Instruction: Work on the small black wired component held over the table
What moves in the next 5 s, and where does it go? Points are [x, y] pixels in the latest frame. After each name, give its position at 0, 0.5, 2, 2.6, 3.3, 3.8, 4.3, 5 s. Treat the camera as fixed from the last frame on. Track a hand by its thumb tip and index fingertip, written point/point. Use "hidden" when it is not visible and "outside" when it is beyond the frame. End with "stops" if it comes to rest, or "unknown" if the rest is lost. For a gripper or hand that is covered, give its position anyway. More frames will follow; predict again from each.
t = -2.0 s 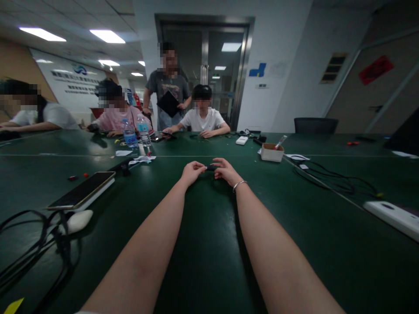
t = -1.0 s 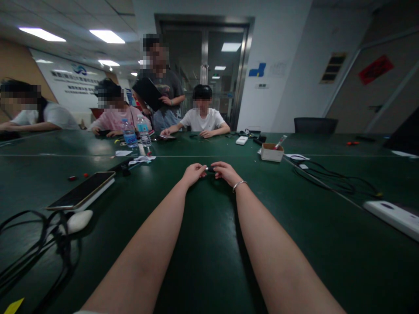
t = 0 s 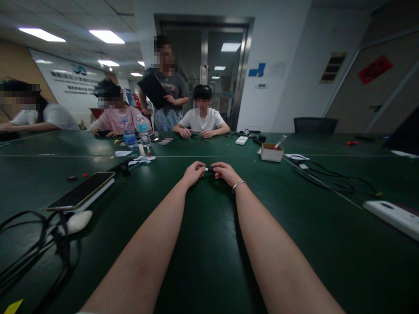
left hand: [205, 169]/[205, 166] [206, 166]/[206, 168] [205, 168]/[205, 168] [206, 167]/[205, 169] [206, 168]/[205, 173] [207, 170]/[206, 169] [205, 168]/[207, 168] [119, 170]/[123, 162]

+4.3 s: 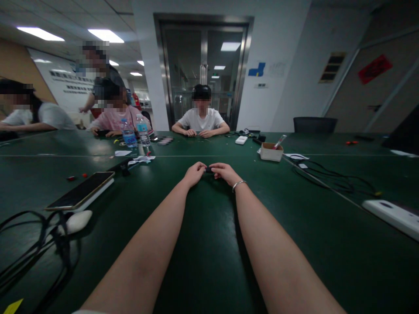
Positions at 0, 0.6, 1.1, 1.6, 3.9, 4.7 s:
left hand: [205, 168]/[206, 168] [118, 170]/[122, 161] [107, 181]/[112, 177] [71, 190]/[90, 178] [126, 167]/[122, 156] [206, 166]/[206, 168]

